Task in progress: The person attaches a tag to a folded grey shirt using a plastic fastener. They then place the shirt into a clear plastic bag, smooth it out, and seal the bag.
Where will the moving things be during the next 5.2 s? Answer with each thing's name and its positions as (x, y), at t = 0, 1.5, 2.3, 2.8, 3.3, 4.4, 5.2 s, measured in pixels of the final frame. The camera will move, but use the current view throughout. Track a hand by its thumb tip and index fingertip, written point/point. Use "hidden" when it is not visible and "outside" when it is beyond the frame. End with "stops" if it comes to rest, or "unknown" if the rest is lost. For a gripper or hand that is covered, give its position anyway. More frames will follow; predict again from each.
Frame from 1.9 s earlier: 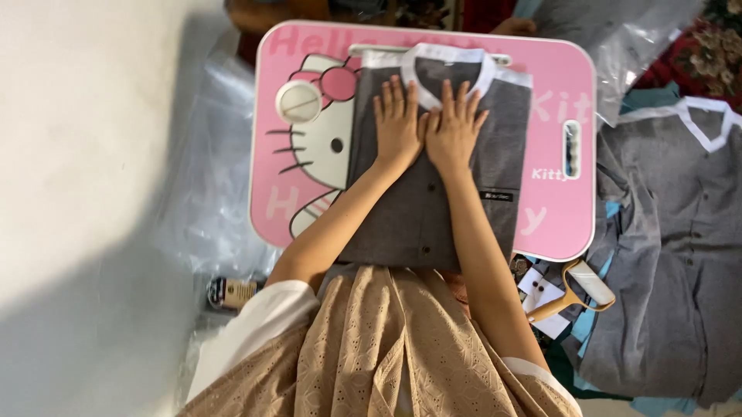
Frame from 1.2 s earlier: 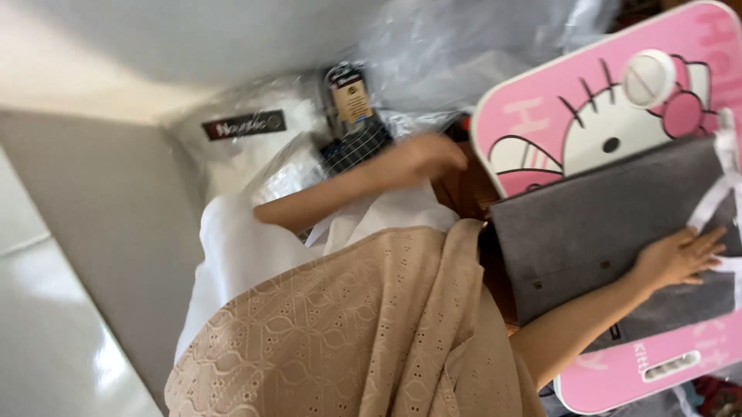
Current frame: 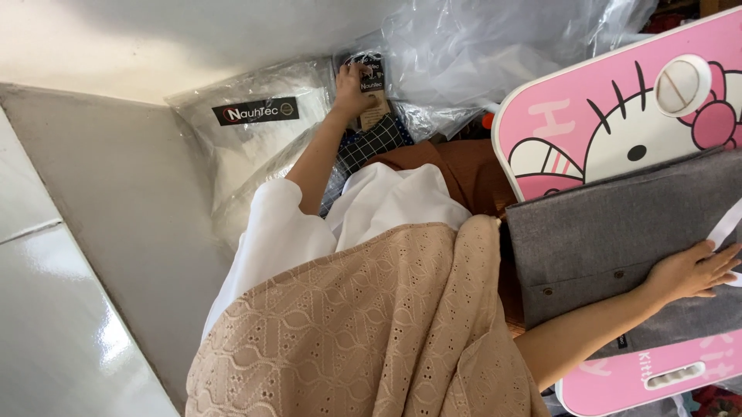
folded grey shirt with white collar: (632, 249) (632, 249) (632, 249) (661, 266) (593, 272) (585, 285) (585, 284)
brown and black hang tag: (370, 88) (326, 100) (359, 72) (664, 161) (681, 248) (628, 289) (669, 298)
left hand: (374, 103)/(367, 71) (354, 82)/(360, 76) (375, 54)/(379, 50) (725, 171)/(732, 170) outside/(732, 276) (695, 306)/(694, 305) (739, 283)/outside
right hand: (712, 249)/(741, 245) (714, 257)/outside (727, 259)/outside (737, 266)/outside outside/(729, 289) (689, 312)/(701, 301) outside

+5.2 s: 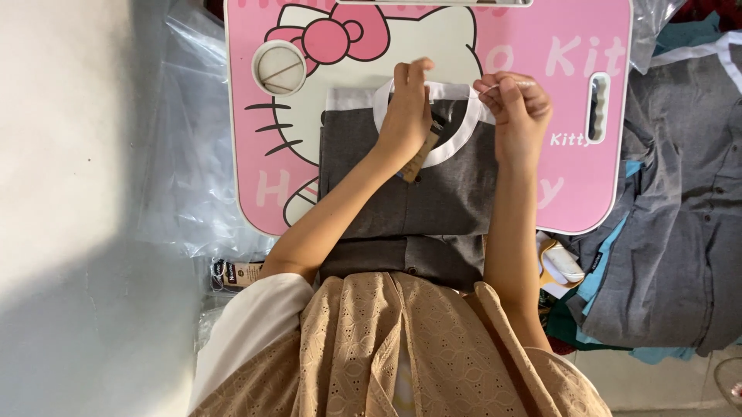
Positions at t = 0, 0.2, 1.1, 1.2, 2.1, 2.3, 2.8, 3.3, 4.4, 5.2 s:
brown and black hang tag: (420, 151) (415, 156) (411, 147) (411, 146) (411, 144) (411, 144) (412, 144) (412, 145) (404, 146) (404, 145)
thin needle tool: (281, 71) (281, 71) (281, 71) (281, 71) (281, 71) (281, 71) (281, 71) (281, 71) (426, 52) (442, 99)
left hand: (422, 85)/(430, 64) (429, 113)/(438, 94) (423, 109)/(429, 90) (421, 110)/(428, 91) (421, 102)/(428, 90) (422, 102)/(428, 92) (425, 105)/(427, 96) (419, 104)/(423, 102) (420, 103)/(417, 104) (419, 103)/(418, 99)
right hand: (509, 80)/(500, 80) (475, 93)/(472, 86) (446, 105)/(441, 94) (444, 105)/(441, 96) (438, 101)/(440, 97) (437, 103)/(439, 97) (436, 103)/(439, 98) (446, 95)/(439, 81) (429, 58)/(422, 55) (453, 95)/(442, 93)

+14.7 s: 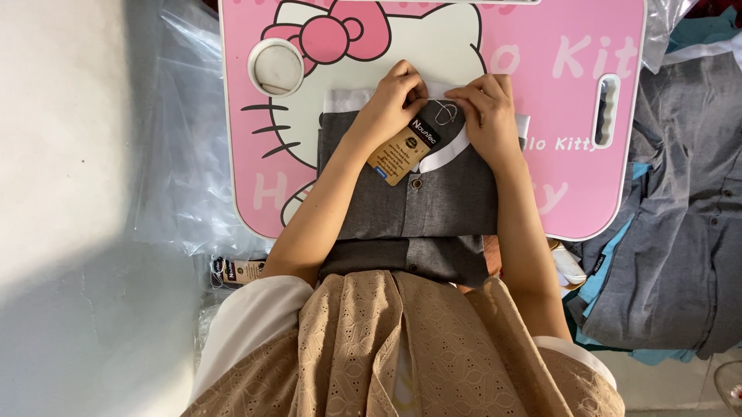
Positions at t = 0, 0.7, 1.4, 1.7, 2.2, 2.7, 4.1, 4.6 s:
brown and black hang tag: (402, 152) (403, 152) (402, 151) (402, 150) (402, 150) (399, 150) (403, 137) (405, 137)
thin needle tool: (445, 100) (455, 102) (454, 101) (452, 102) (458, 106) (482, 94) (492, 105) (500, 108)
left hand: (423, 102)/(423, 100) (421, 104)/(420, 104) (419, 94)/(417, 89) (420, 85)/(414, 84) (419, 80)/(418, 80) (415, 80)/(419, 77) (419, 89)/(433, 68) (414, 97)/(439, 67)
right hand: (461, 99)/(449, 94) (472, 92)/(457, 87) (462, 115)/(454, 100) (446, 118)/(445, 99) (448, 109)/(450, 103) (479, 98)/(477, 99) (418, 123)/(432, 101) (419, 124)/(439, 103)

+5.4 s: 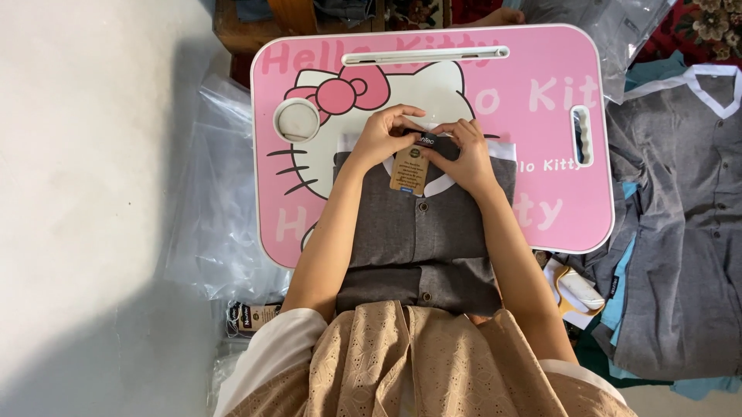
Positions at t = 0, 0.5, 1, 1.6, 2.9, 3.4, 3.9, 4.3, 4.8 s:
right hand: (422, 152)/(433, 133) (451, 129)/(447, 132) (447, 132)/(448, 134) (445, 132)/(444, 134) (447, 129)/(445, 131) (447, 129)/(444, 131) (449, 134)/(446, 133) stops

